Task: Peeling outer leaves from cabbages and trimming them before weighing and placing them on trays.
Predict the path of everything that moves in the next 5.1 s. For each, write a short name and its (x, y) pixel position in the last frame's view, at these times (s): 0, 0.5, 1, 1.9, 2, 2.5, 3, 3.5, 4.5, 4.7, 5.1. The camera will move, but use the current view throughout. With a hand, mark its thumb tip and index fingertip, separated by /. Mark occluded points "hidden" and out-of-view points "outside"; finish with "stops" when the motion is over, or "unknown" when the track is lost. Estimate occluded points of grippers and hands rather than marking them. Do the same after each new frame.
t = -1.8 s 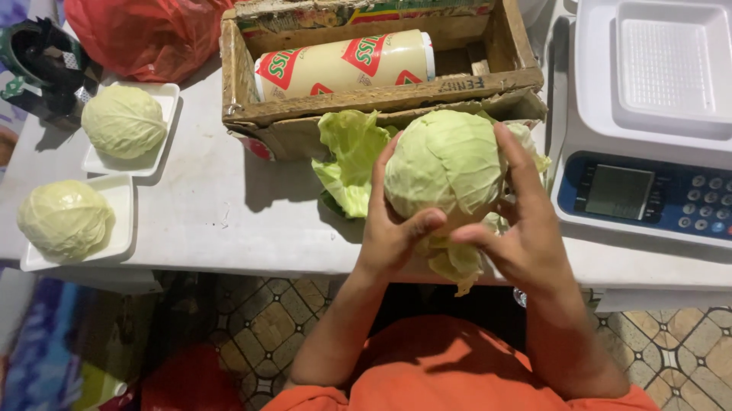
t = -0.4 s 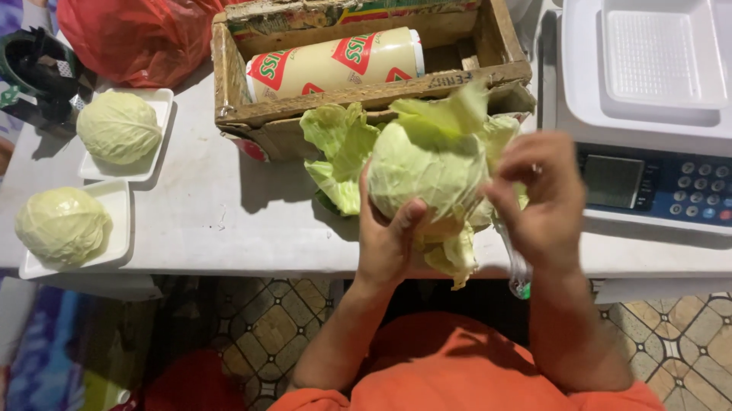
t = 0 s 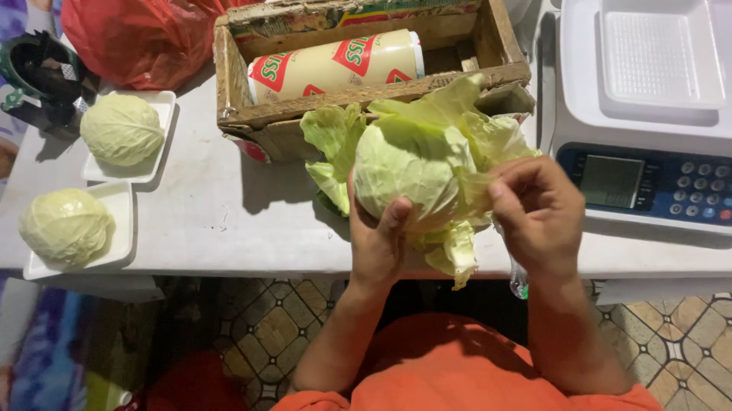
pale green cabbage head: (409, 175) (407, 179) (419, 184) (426, 194) (423, 190) (419, 192) (443, 176) (430, 189) (381, 193) (370, 191) (354, 174)
outer cabbage leaf: (446, 116) (439, 115) (476, 143) (495, 123) (472, 118) (458, 164) (507, 112) (511, 137) (529, 135) (500, 129) (480, 144)
left hand: (405, 202)/(365, 156) (395, 204)/(366, 156) (432, 231)/(376, 148) (392, 222)/(398, 169) (391, 214)/(394, 162) (383, 222)/(400, 168) (397, 208)/(374, 150) (436, 249)/(368, 150) (345, 207)/(374, 159) (338, 204)/(362, 160) (317, 213)/(332, 174)
right hand: (489, 183)/(498, 188) (482, 175)/(485, 136) (477, 191)/(479, 138) (529, 147)/(517, 144) (507, 153)/(504, 139) (461, 200)/(459, 139) (506, 144)/(508, 157) (510, 163)/(494, 160) (509, 128)/(488, 141) (481, 128)/(479, 125) (419, 224)/(419, 164)

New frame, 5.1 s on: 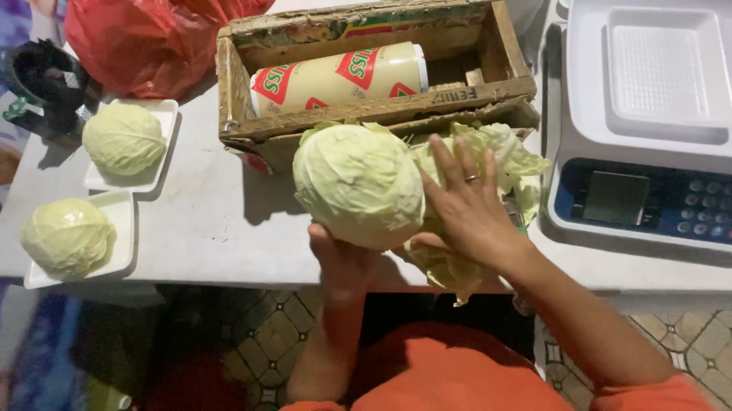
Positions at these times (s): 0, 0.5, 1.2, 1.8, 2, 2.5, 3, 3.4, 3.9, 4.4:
pale green cabbage head: (358, 186) (383, 177) (398, 175) (403, 178) (397, 172) (390, 169) (381, 163) (397, 169) (453, 165) (468, 92)
outer cabbage leaf: hidden hidden hidden hidden hidden hidden (411, 219) (417, 246) (453, 237) (409, 64)
left hand: (320, 226)/(335, 185) (361, 230)/(339, 191) (376, 227)/(342, 173) (381, 232)/(344, 170) (379, 224)/(336, 170) (383, 221)/(330, 168) (365, 218)/(319, 171) (373, 224)/(343, 161) (413, 215)/(376, 152) (400, 93)/(383, 105)
right hand: (423, 236)/(424, 176) (475, 184)/(472, 150) (449, 211)/(468, 174) (472, 191)/(478, 172) (477, 203)/(481, 197) (452, 184)/(458, 164) (432, 238)/(441, 243) (451, 280)/(454, 268) (489, 201)/(485, 116) (493, 135)/(504, 57)

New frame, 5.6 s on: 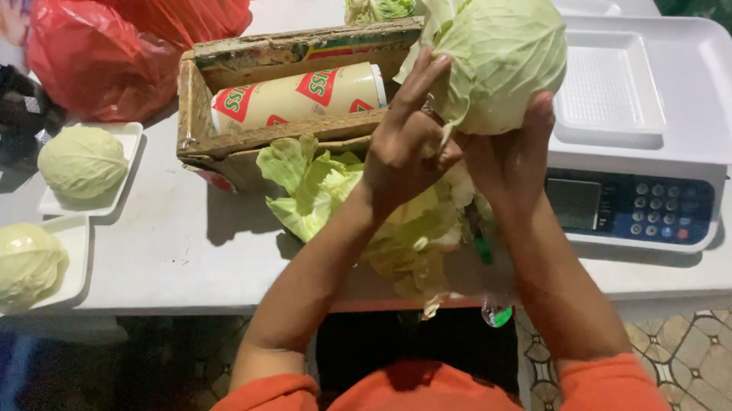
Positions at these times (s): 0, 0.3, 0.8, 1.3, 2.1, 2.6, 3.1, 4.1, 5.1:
pale green cabbage head: (500, 63) (490, 68) (478, 82) (473, 99) (475, 93) (473, 102) (536, 79) (458, 98) (443, 86)
outer cabbage leaf: (432, 40) (418, 55) (415, 39) (387, 68) (402, 80) (390, 95) (404, 115) (415, 189) (415, 189)
left hand: (459, 134)/(435, 137) (379, 81)/(366, 75) (431, 110)/(402, 77) (393, 108)/(409, 53) (429, 96)/(413, 78) (423, 108)/(415, 101) (426, 124)/(415, 119) (454, 147)/(433, 54) (411, 102)/(407, 42)
right hand: (544, 99)/(492, 47) (536, 102)/(491, 52) (497, 132)/(491, 75) (512, 143)/(491, 78) (451, 140)/(535, 44) (481, 133)/(499, 54) (606, 98)/(533, 31) (492, 121)/(498, 56) (464, 125)/(496, 65)

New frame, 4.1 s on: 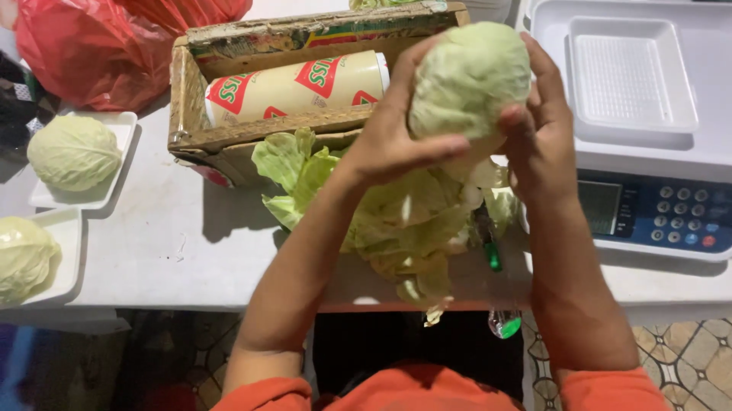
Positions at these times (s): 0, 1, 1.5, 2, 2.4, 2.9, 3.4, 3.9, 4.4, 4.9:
pale green cabbage head: (470, 89) (454, 76) (449, 66) (458, 75) (454, 74) (477, 86) (497, 116) (471, 103) (484, 121) (479, 123)
outer cabbage leaf: hidden hidden hidden (493, 68) (511, 54) (523, 83) (610, 72) (572, 86) (538, 74) (517, 81)
left hand: (464, 144)/(444, 39) (418, 93)/(414, 25) (420, 77)/(399, 22) (437, 90)/(413, 27) (431, 86)/(410, 26) (448, 111)/(433, 39) (465, 156)/(466, 65) (450, 113)/(447, 41) (497, 161)/(465, 50) (497, 154)/(452, 35)
right hand: (509, 116)/(516, 42) (477, 119)/(514, 53) (472, 108)/(484, 105) (517, 101)/(533, 102) (541, 102)/(567, 44) (533, 116)/(536, 41) (633, 71)/(598, 61) (519, 96)/(527, 63) (567, 71)/(578, 78) (543, 82)/(537, 91)

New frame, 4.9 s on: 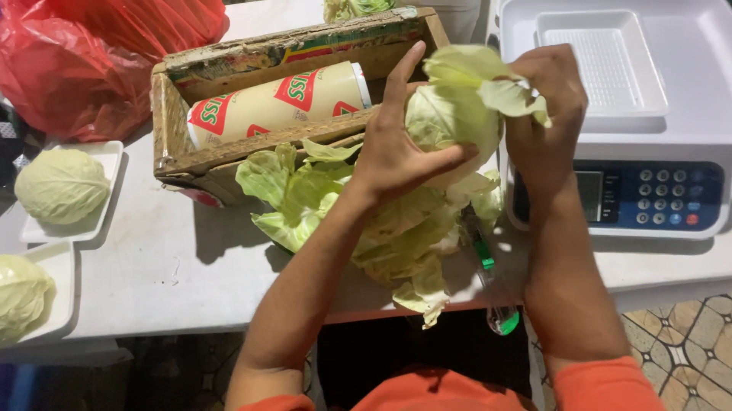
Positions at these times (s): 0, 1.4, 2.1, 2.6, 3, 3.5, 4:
pale green cabbage head: (453, 123) (447, 132) (460, 110) (454, 107) (399, 72) (300, 41) (353, 46)
outer cabbage leaf: (486, 80) (525, 95) (532, 92) (578, 76) (533, 92) (371, 135) (385, 179)
left hand: (474, 151)/(417, 43) (426, 150)/(421, 62) (492, 167)/(413, 57) (464, 158)/(414, 51) (343, 103)/(384, 61) (245, 56)/(283, 27) (306, 57)/(298, 35)
right hand: (511, 79)/(506, 88) (488, 99)/(492, 102) (511, 85)/(516, 73) (537, 63)/(535, 62) (528, 95)/(522, 74) (412, 177)/(405, 109) (429, 129)/(430, 59)

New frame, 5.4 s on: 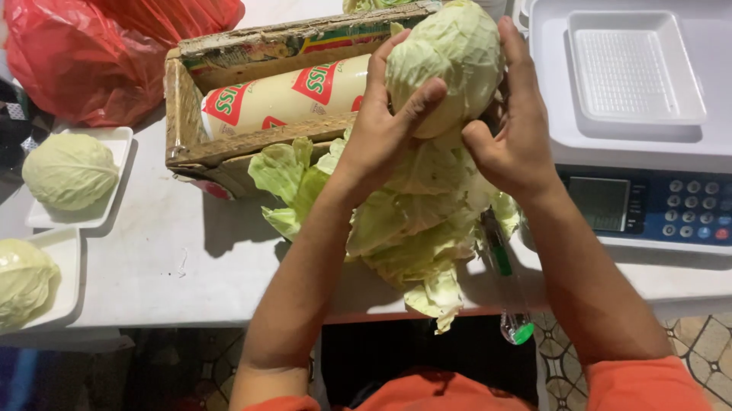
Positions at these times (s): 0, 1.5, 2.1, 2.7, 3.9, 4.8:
pale green cabbage head: (445, 69) (434, 63) (434, 62) (429, 60) (448, 69) (450, 70)
outer cabbage leaf: hidden hidden hidden (478, 108) (494, 75) (511, 63)
left hand: (436, 86)/(408, 34) (411, 68)/(396, 41) (415, 70)/(396, 40) (404, 63)/(397, 43) (440, 86)/(409, 37) (437, 85)/(412, 43)
right hand: (473, 125)/(504, 24) (445, 114)/(482, 118) (433, 123)/(484, 106) (494, 100)/(497, 104) (479, 95)/(496, 81) (511, 86)/(514, 48)

